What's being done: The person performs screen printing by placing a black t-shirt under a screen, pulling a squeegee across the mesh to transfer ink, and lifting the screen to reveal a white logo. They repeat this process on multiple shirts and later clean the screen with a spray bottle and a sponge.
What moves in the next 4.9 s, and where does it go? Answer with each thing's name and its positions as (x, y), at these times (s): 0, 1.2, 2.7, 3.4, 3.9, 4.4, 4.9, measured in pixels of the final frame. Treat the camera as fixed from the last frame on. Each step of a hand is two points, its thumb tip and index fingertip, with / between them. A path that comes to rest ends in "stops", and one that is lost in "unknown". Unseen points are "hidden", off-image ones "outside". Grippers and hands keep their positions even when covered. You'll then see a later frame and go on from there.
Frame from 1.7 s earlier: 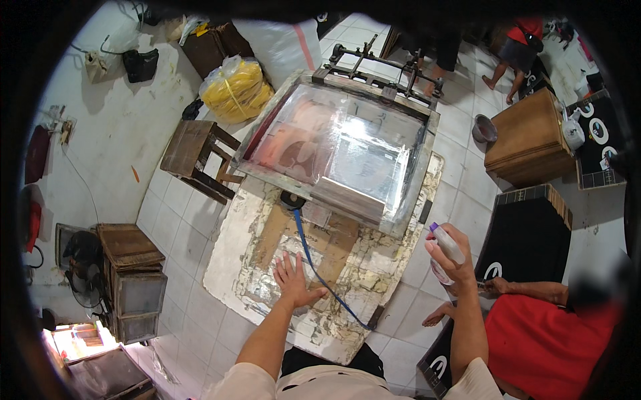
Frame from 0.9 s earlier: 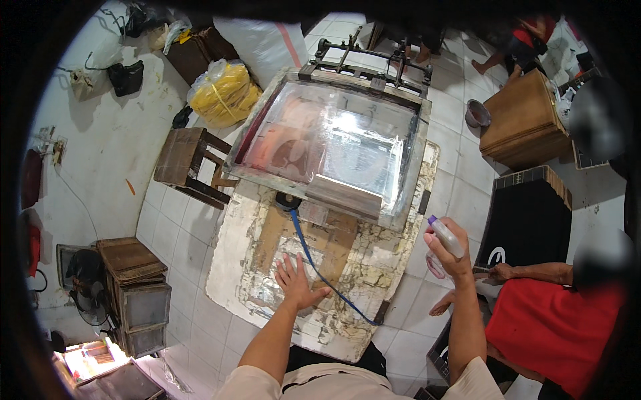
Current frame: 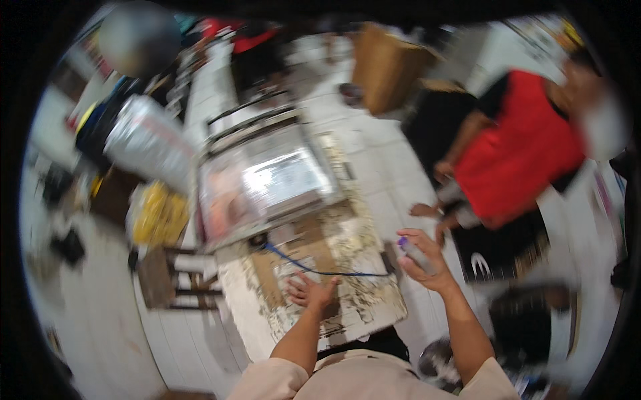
clear spray bottle with purple nozzle: (417, 257) outside hidden hidden hidden hidden hidden
purple tub of white ink: hidden (502, 383) (479, 344) (351, 296) (346, 318) (343, 299) (341, 288)
wooden squeegee: (292, 203) (292, 203) (292, 203) (292, 203) (287, 208) (276, 189) (271, 192)
left hand: (336, 279)/(294, 273) (483, 378)/(487, 367) (468, 346)/(471, 338) (349, 316)/(343, 307) (364, 335)/(353, 331) (358, 315)/(350, 313) (347, 300)/(342, 299)
right hand: (401, 258)/(403, 245) outside (499, 346)/(497, 339) (369, 253)/(352, 250) (302, 214)/(297, 204) (287, 186)/(266, 179) (282, 187)/(262, 183)

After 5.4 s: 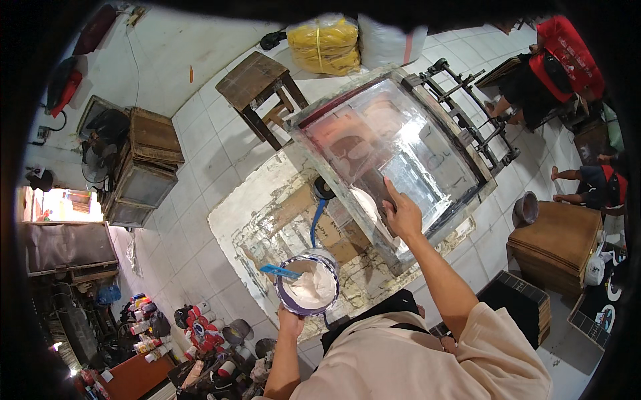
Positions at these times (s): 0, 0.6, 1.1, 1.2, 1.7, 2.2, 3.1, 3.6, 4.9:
blue-handled spatula: (280, 272) (280, 272) (280, 272) (280, 272) (279, 255) (329, 280) (316, 319) (325, 339) (373, 319)
wooden squeegee: (379, 197) (389, 199) (326, 240) (277, 275) (204, 330) (231, 319) (262, 321) (260, 322) (264, 318)
left hand: (294, 295)/(294, 288) (295, 297)/(294, 289) (220, 280)/(224, 244) (220, 266)/(234, 222) (161, 310)/(187, 294) (196, 313)/(217, 286) (243, 322)/(244, 300) (243, 319)/(244, 300) (244, 319)/(257, 294)
right hand: (386, 204)/(386, 179) (397, 191)/(400, 171) (341, 217)/(339, 201) (288, 250)/(290, 241) (271, 266)/(277, 250) (331, 287)/(335, 280) (326, 354)/(325, 346) (341, 380)/(340, 373) (430, 345)/(412, 331)

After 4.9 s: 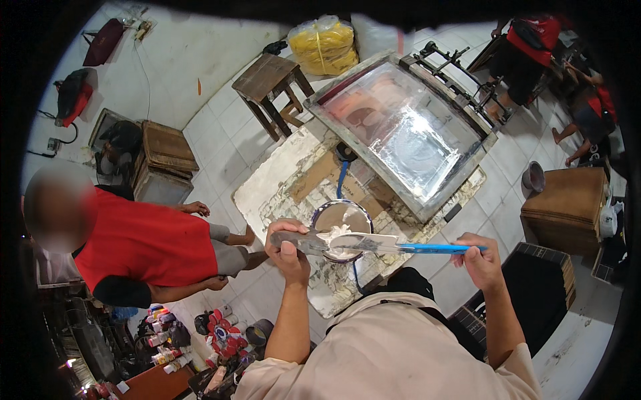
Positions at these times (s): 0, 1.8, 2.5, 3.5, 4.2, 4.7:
blue-handled spatula: (411, 248) (340, 262) stops
wooden squeegee: (306, 243) (303, 190) (397, 147) (416, 146) (405, 175) (432, 113)
left hand: (284, 244)/(295, 230) (220, 167)/(294, 147) (326, 292)/(304, 287) (344, 290)/(325, 289) (345, 290)/(318, 289) (347, 288)/(310, 294)
right hand: (473, 250)/(451, 246) (344, 175)/(327, 157) (407, 153)/(417, 148) (425, 148)/(434, 146) (415, 180)/(425, 176) (444, 116)/(440, 112)

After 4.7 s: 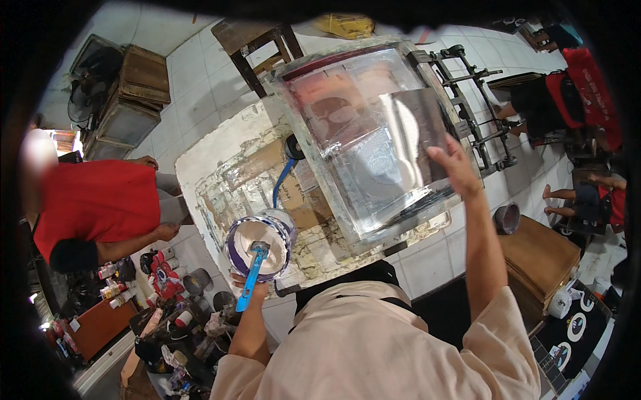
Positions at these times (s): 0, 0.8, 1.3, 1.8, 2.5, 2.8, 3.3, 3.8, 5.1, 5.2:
wooden squeegee: (418, 137) (385, 187) (385, 189) (386, 207) (402, 153) (407, 162) (440, 153) (425, 142) (363, 147) (337, 152)
right hand: (429, 150)/(429, 137) (401, 184)/(400, 168) (403, 187)/(402, 172) (404, 206)/(405, 192) (411, 154)/(412, 146) (415, 158)/(418, 148) (449, 147)/(449, 151) (432, 137)/(443, 146) (365, 161)/(353, 161) (332, 175)/(321, 176)

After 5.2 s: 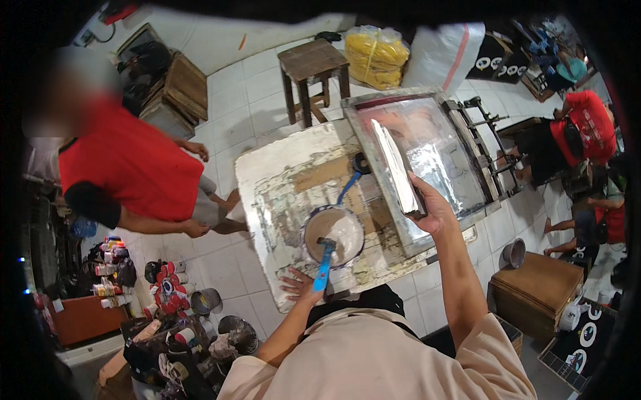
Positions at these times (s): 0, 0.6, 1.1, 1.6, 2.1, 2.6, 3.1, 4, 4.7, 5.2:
wooden squeegee: (398, 169) (259, 205) (264, 192) (208, 173) stops
dark water bucket: (206, 301) (206, 301) (206, 301) (206, 301) (206, 301) (206, 301) (208, 300) (192, 304) (170, 370) (260, 325)
left hand: (323, 274)/(289, 270) (260, 341)/(257, 339) (333, 364)/(337, 363) (282, 372)/(282, 371) (215, 380)/(211, 381) (222, 384)/(213, 394) (232, 391)/(234, 396) (214, 376)/(210, 392) (204, 377)/(197, 379) (263, 344)/(259, 339)
right hand: (412, 172)/(401, 175) (288, 179)/(287, 188) (287, 164)/(284, 179) (326, 138)/(309, 141) (193, 266)/(196, 270) (197, 288)/(204, 286) (203, 297)/(205, 287) (196, 310)/(199, 305) (150, 351)/(163, 351) (228, 314)/(238, 316)

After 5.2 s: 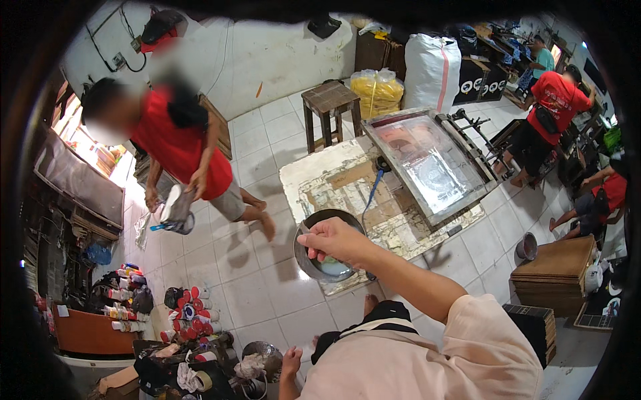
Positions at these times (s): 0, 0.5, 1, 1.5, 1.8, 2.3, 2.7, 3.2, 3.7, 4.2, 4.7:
dark water bucket: (330, 246) (341, 221) (345, 225) (345, 225) (345, 225) (345, 225) (345, 225) (345, 226) (340, 225) (338, 231) (338, 231)
yellow-green sponge: (330, 260) (339, 244) (343, 235) (342, 233) (337, 239) (342, 232) (346, 227) (330, 225) (317, 220) (349, 197) (433, 162)
left hand: (299, 350)/(294, 347) (297, 345)/(294, 347) (295, 326)/(291, 328) (316, 338)/(313, 339) (313, 337)/(310, 339) (302, 334)/(300, 336) (295, 328)/(292, 328) (302, 332)/(300, 333) (332, 332)/(327, 333) (337, 322)/(334, 325) (394, 247)/(376, 240)
right hand: (300, 238)/(306, 248) (329, 230)/(330, 234) (356, 251)/(336, 228) (349, 240)/(346, 238) (345, 239)/(342, 227) (340, 238)/(342, 226) (338, 234)/(337, 221) (328, 229)/(333, 224) (326, 230)/(323, 223) (360, 210)/(346, 189) (439, 167)/(434, 151)

